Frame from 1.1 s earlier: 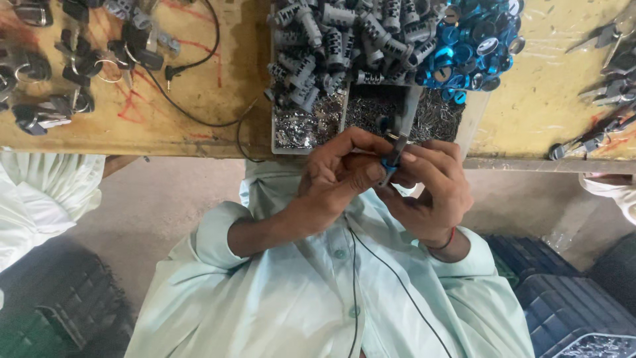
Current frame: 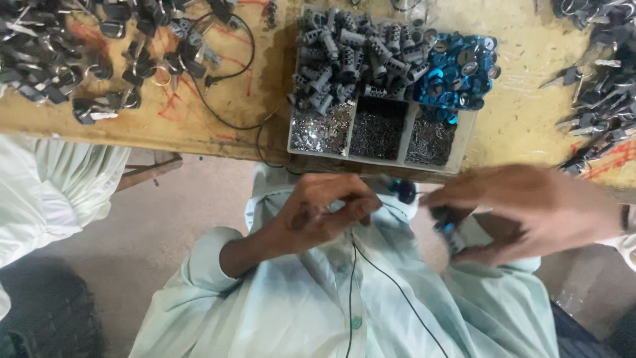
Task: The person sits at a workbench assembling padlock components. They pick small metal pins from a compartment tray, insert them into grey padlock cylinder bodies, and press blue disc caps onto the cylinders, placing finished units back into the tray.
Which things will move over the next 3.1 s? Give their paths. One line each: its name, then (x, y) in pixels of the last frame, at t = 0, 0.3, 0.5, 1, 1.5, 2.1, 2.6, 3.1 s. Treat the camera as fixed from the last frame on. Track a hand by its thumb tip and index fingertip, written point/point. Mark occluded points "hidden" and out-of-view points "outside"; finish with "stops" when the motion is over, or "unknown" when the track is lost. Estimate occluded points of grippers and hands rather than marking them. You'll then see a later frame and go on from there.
left hand: (371, 206)/(369, 207) (325, 189)/(326, 181) (318, 150)/(314, 142) (313, 125)/(307, 119) (321, 131)/(313, 126) (335, 141)/(337, 134) (356, 154)/(365, 139) (372, 157)/(376, 145)
right hand: (427, 244)/(404, 181) (459, 77)/(469, 58) (422, 130)/(417, 126) (380, 132)/(386, 125) (382, 126)/(382, 119) (384, 143)/(386, 128) (391, 135)/(395, 127) (388, 156)/(390, 151)

